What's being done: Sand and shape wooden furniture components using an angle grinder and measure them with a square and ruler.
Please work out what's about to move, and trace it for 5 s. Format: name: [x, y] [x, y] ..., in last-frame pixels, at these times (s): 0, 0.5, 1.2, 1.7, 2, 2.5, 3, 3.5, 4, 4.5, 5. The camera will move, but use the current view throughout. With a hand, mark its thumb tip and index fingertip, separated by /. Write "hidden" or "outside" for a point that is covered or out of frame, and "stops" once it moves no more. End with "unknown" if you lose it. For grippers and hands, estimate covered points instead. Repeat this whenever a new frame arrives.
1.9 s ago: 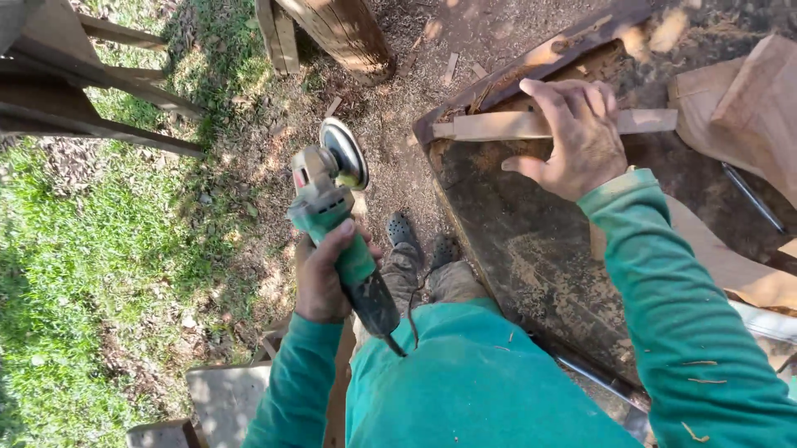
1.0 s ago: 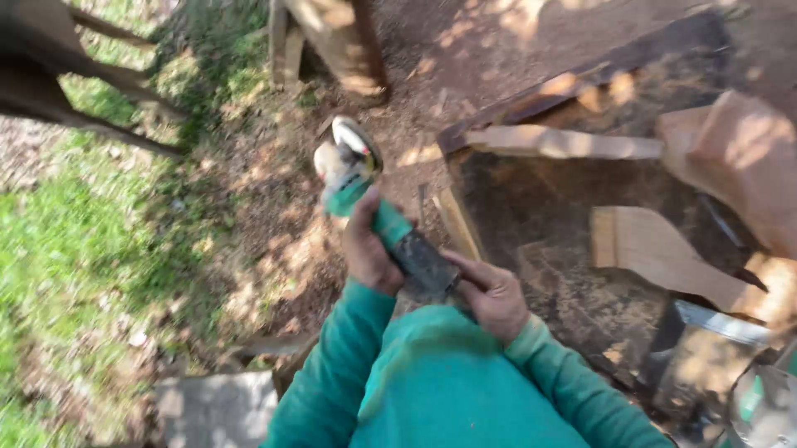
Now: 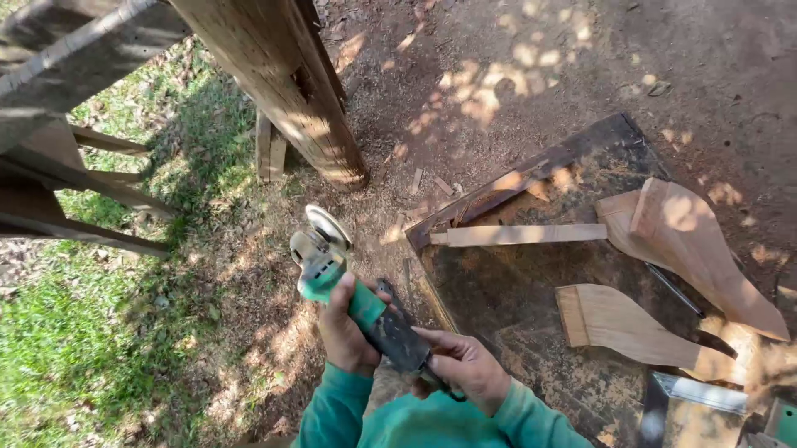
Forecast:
green angle grinder: [349, 294] [390, 287] [403, 285] [402, 285] [402, 287] [407, 289] [408, 287] [404, 286] [395, 289] [401, 288] [374, 300]
curved wooden furniture leg: [521, 234] [524, 243] [526, 246] [528, 246] [528, 246] [529, 246] [529, 247] [528, 247] [528, 245] [526, 247] [524, 253]
left hand: [346, 282]/[355, 279] [415, 309]/[396, 290] [426, 306]/[408, 285] [427, 308]/[406, 285] [428, 310]/[407, 286] [430, 311]/[410, 289] [433, 310]/[409, 286] [429, 309]/[407, 288] [422, 309]/[398, 290] [425, 310]/[404, 290] [398, 316]/[382, 305]
right hand: [431, 365]/[410, 333] [481, 263]/[496, 238] [480, 265]/[498, 239] [479, 264]/[496, 240] [480, 263]/[497, 239] [479, 264]/[498, 239] [479, 266]/[497, 240] [480, 265]/[498, 240] [480, 266]/[498, 240] [480, 265]/[497, 241] [483, 271]/[499, 245]

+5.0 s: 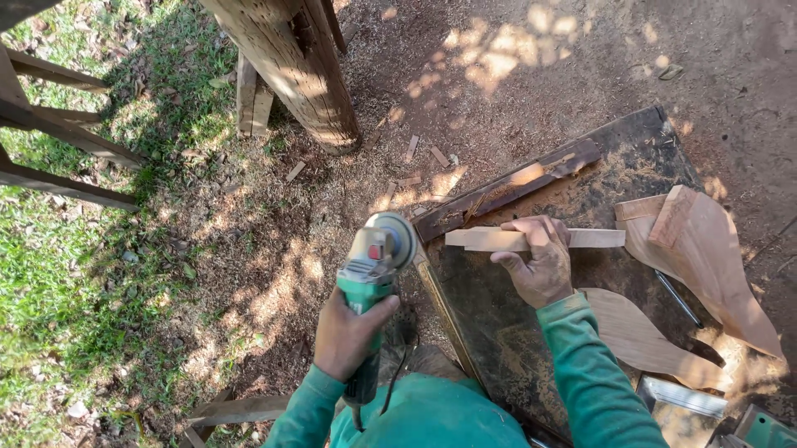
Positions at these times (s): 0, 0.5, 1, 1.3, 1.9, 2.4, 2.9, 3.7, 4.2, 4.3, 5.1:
green angle grinder: [366, 283] [336, 298] [376, 305] [404, 281] [410, 278] [388, 275] [414, 281] [414, 281] [329, 308] [326, 311] [325, 321]
curved wooden furniture leg: [536, 239] [529, 249] [537, 249] [540, 248] [540, 246] [538, 244] [539, 245] [538, 246] [530, 261] [530, 264] [521, 276]
left hand: [393, 303]/[374, 287] [366, 316]/[349, 304] [405, 323]/[374, 300] [432, 307]/[404, 286] [435, 306]/[405, 283] [418, 303]/[392, 277] [437, 309]/[406, 280] [437, 310]/[406, 281] [370, 321]/[339, 318] [366, 320]/[336, 319] [357, 334]/[337, 324]
right hand: [488, 256]/[506, 227] [491, 294]/[506, 267] [494, 260]/[511, 237] [493, 256]/[509, 234] [490, 255]/[509, 234] [490, 255]/[508, 233] [490, 255]/[510, 233] [490, 256]/[508, 234] [492, 280]/[501, 271] [493, 281]/[502, 273] [488, 323]/[503, 249]

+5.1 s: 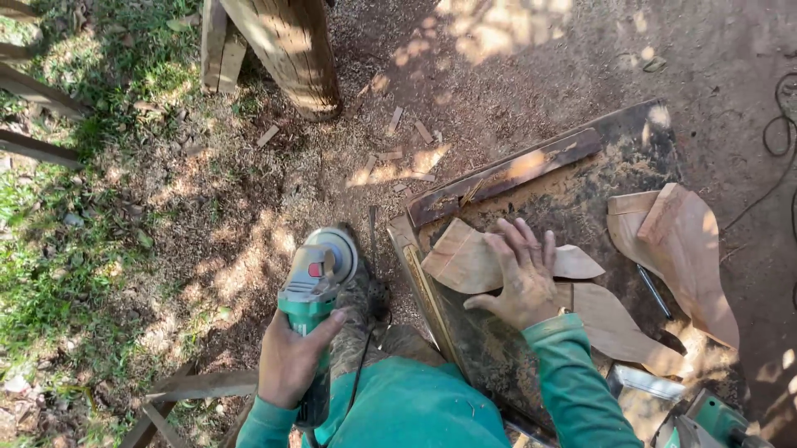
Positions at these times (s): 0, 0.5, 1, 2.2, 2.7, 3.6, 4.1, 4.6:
green angle grinder: [306, 304] [306, 301] [307, 306] [406, 244] [418, 237] [419, 228] [425, 234] [355, 228]
curved wooden furniture leg: [504, 261] [510, 256] [506, 257] [566, 258] [573, 260] [574, 260] [573, 257] [485, 234]
left hand: [341, 317]/[318, 307] [338, 317]/[319, 307] [338, 323]/[318, 310] [433, 278]/[391, 257] [443, 268]/[398, 248] [443, 261]/[398, 239] [449, 265]/[403, 244] [404, 245]/[359, 231]
right hand: [469, 307]/[489, 234] [505, 272]/[502, 237] [504, 280]/[502, 223] [544, 244]/[499, 227] [547, 239]/[498, 223] [554, 239]/[498, 224] [552, 242]/[497, 222] [488, 265]/[482, 206]

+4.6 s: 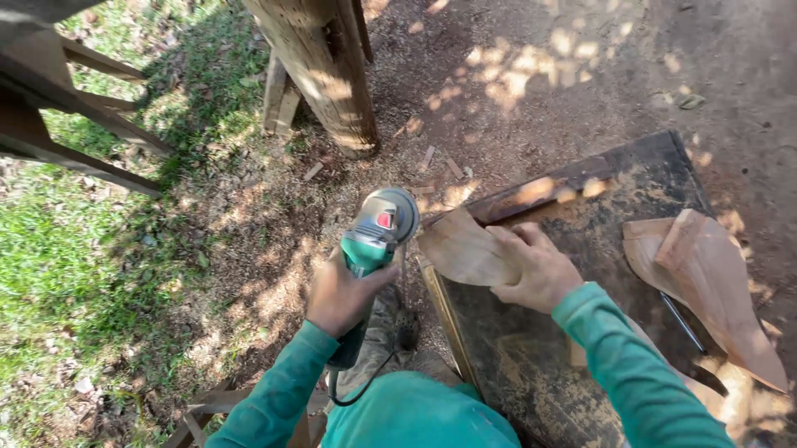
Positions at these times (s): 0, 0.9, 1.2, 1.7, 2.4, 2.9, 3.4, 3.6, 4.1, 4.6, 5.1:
green angle grinder: [369, 248] [408, 215] [382, 231] [384, 237] [355, 258] [295, 292] [306, 286] [345, 257] [399, 210] [374, 246] [392, 215]
curved wooden furniture leg: [498, 261] [488, 257] [482, 254] [484, 256] [479, 256] [486, 262] [473, 260] [472, 265] [464, 269] [469, 263] [467, 261]
left hand: [412, 265]/[373, 251] [425, 240]/[392, 218] [404, 263]/[365, 236] [405, 264]/[371, 241] [378, 285]/[340, 267] [319, 314]/[290, 305] [332, 308]/[314, 296] [370, 283]/[337, 269] [427, 234]/[390, 215] [386, 276]/[358, 256] [408, 245]/[378, 223]
right hand: [501, 292]/[496, 233] [460, 287]/[475, 224] [459, 284]/[476, 224] [458, 286]/[474, 224] [457, 286]/[473, 225] [475, 281]/[489, 233] [487, 260]/[477, 250] [471, 258]/[475, 270] [462, 264]/[469, 274] [464, 259]/[471, 270] [463, 257]/[470, 269]

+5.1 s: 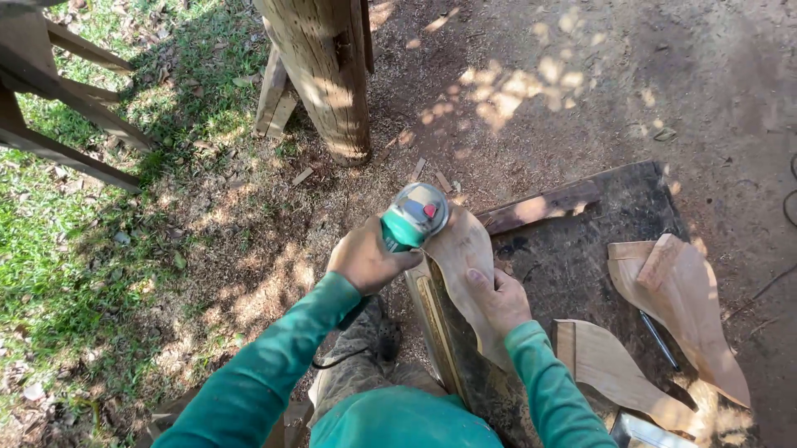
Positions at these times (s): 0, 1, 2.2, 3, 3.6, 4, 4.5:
green angle grinder: [406, 225] [385, 244] [392, 278] [369, 276] [393, 270] [395, 258] [399, 260]
curved wooden furniture leg: [471, 276] [473, 276] [469, 327] [472, 287] [487, 267] stops
left hand: [422, 256]/[390, 233] [405, 276]/[368, 252] [409, 311]/[375, 273] [396, 304]/[359, 283] [402, 300]/[372, 275] [402, 292]/[375, 264] [403, 292]/[378, 264]
right hand: [468, 272]/[472, 285] [472, 272]/[476, 284] [484, 299]/[448, 324] [457, 296]/[474, 300] [476, 278]/[493, 270] [478, 275]/[494, 269] [483, 278]/[498, 270]

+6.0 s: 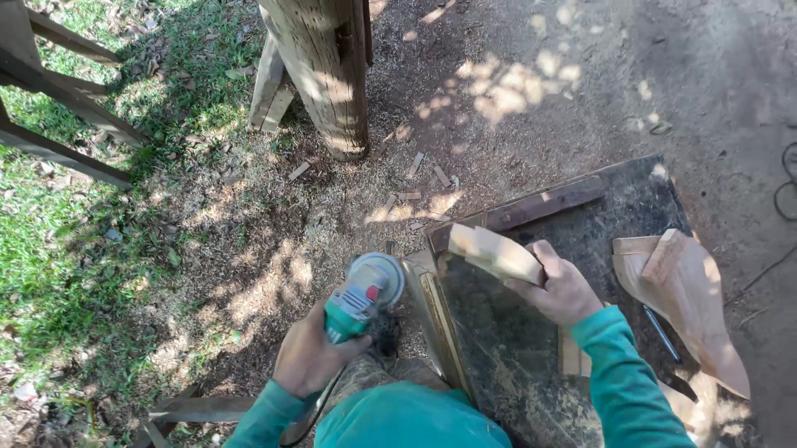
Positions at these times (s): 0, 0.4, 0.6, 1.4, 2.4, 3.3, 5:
green angle grinder: [350, 312] [330, 316] [330, 320] [363, 269] [364, 274] [317, 315] [329, 288]
curved wooden furniture leg: [508, 259] [508, 277] [513, 275] [469, 296] [460, 305] [482, 315] outside
left hand: [367, 344]/[344, 302] [349, 348]/[323, 307] [347, 350]/[323, 320] [396, 294]/[360, 281] [395, 299]/[355, 283] [343, 336]/[333, 326] [338, 313]/[326, 301]
right hand: [511, 288]/[525, 260] [517, 296]/[538, 277] [519, 296]/[544, 280] [463, 292]/[467, 280] [455, 289]/[459, 284] [501, 284]/[460, 296] outside

